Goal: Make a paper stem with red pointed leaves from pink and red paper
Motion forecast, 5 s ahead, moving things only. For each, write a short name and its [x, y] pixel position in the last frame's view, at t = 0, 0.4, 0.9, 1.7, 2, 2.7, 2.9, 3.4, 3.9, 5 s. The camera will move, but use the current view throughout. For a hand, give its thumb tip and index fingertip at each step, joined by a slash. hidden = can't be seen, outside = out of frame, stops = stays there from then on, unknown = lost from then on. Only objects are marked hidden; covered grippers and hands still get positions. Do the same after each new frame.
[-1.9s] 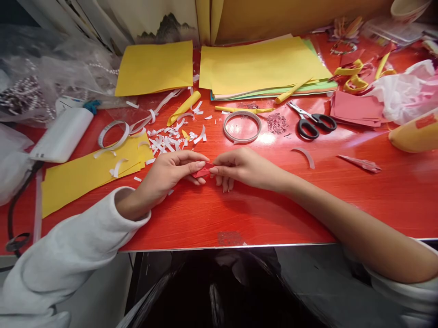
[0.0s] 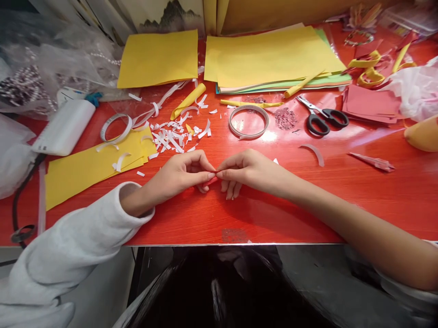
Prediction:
small folded red paper leaf: [213, 176] [216, 169] [218, 170] [216, 159] [218, 165] [211, 159] [213, 162] [214, 164] [216, 167] [212, 160]
left hand: [217, 176]/[212, 176] [217, 176]/[216, 165] [216, 174]/[215, 170] [218, 170]/[213, 159] [220, 172]/[224, 165] [211, 161]/[215, 154] [209, 164]/[215, 154] [213, 163]/[217, 158] [214, 165]/[218, 163] [210, 158]/[211, 159]
right hand: [218, 177]/[213, 184] [222, 169]/[222, 176] [219, 165]/[220, 173] [217, 155]/[219, 161] [217, 156]/[224, 164] [215, 159]/[218, 163] [216, 163]/[212, 162] [219, 159]/[215, 162] [220, 168]/[218, 177] [209, 160]/[219, 173]

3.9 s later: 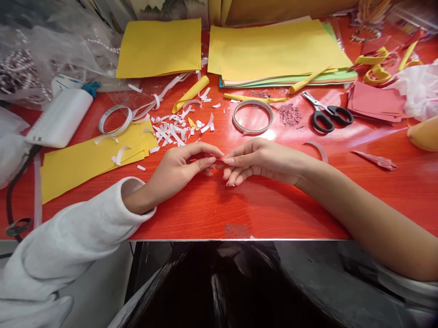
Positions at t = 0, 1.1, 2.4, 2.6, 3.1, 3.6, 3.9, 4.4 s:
small folded red paper leaf: [220, 161] [216, 155] [216, 151] [215, 152] [218, 159] [218, 164] stops
left hand: [218, 159]/[222, 157] [215, 152]/[215, 154] [213, 150]/[215, 147] [212, 149]/[215, 147] [218, 161]/[224, 159] [223, 169]/[226, 171] [226, 173]/[227, 169] [223, 171]/[225, 174]
right hand: [224, 163]/[222, 172] [213, 154]/[223, 168] [219, 145]/[223, 159] [219, 144]/[224, 158] [220, 148]/[223, 153] [217, 153]/[220, 161] [224, 155]/[224, 161] [217, 154]/[221, 162]

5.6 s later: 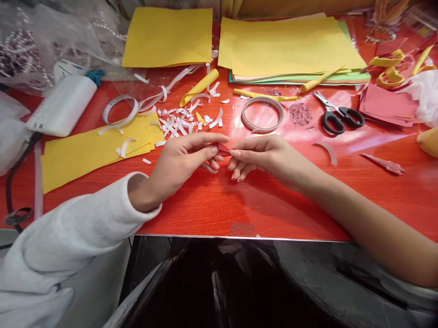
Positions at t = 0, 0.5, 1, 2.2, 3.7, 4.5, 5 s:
small folded red paper leaf: [224, 149] [224, 159] [221, 165] [219, 164] [220, 164] [226, 153] [228, 154]
left hand: [219, 149]/[228, 139] [224, 151]/[225, 153] [226, 156]/[224, 157] [225, 152]/[222, 150] [223, 153]/[220, 151] [222, 146]/[220, 143] [229, 159]/[229, 159]
right hand: [229, 153]/[224, 160] [221, 161]/[225, 171] [216, 172]/[223, 183] [219, 173]/[225, 187] [222, 172]/[227, 181] [228, 158]/[236, 164] [233, 144]/[233, 152]

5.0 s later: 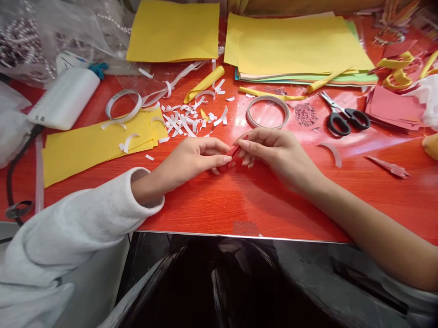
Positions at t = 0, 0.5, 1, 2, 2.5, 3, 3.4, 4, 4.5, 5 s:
small folded red paper leaf: [233, 152] [234, 154] [231, 150] [232, 163] [230, 163] [230, 158] [229, 160] [231, 160] [233, 163] [230, 155]
left hand: [234, 158]/[234, 157] [239, 166]/[234, 169] [239, 168]/[228, 154] [233, 152]/[227, 152] [228, 152]/[227, 156] [228, 149]/[227, 153] [225, 145]/[218, 159] [224, 138]/[212, 153] [219, 160]/[219, 159] [222, 139]/[211, 153]
right hand: [238, 142]/[238, 150] [235, 148]/[234, 156] [231, 147]/[230, 155] [229, 164]/[230, 176] [230, 165]/[218, 167] [224, 167]/[226, 172] [227, 170]/[229, 175] [236, 170]/[233, 176] [238, 171]/[233, 178] [225, 164]/[235, 174]

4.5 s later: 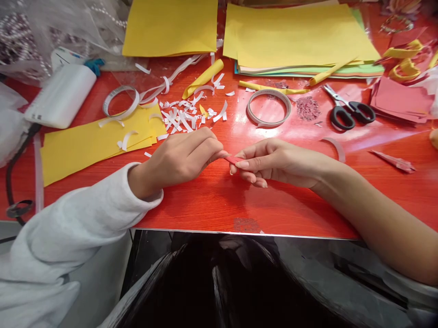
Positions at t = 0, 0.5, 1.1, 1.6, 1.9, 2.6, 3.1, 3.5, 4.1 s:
small folded red paper leaf: [233, 159] [230, 151] [232, 152] [232, 161] [231, 160] [229, 164] [227, 155] stops
left hand: [219, 156]/[219, 156] [221, 135]/[211, 149] [226, 136]/[215, 147] [233, 154]/[224, 159] [229, 150]/[221, 156] [230, 154]/[208, 163] [223, 127]/[215, 157] [225, 134]/[214, 144] [220, 135]/[210, 146]
right hand: [238, 167]/[233, 174] [225, 160]/[235, 170] [226, 160]/[234, 171] [222, 168]/[228, 175] [226, 161]/[227, 169] [222, 172]/[228, 179] [223, 165]/[233, 172] stops

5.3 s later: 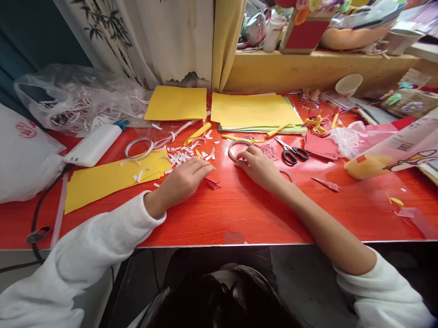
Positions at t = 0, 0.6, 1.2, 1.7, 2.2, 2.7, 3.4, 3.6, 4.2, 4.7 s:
thin roll of double-sided tape: [240, 151] [243, 138] [239, 149] [228, 174] [225, 174] [228, 162] [226, 168] [231, 166] [236, 163] [247, 159]
left hand: [205, 175]/[215, 171] [209, 177]/[209, 174] [212, 185]/[215, 184] [213, 178]/[219, 168] [206, 176]/[214, 168] [207, 166]/[214, 163] [214, 173]/[210, 176] [212, 172]/[207, 175] [203, 162]/[197, 168] [216, 188]/[211, 190]
right hand: [239, 161]/[237, 160] [249, 149]/[245, 152] [247, 147]/[246, 151] [223, 171]/[223, 174] [221, 177]/[214, 174] [225, 174]/[219, 170] [222, 176]/[213, 175] [228, 172]/[219, 172] [229, 171]/[237, 182] [237, 161]/[236, 166]

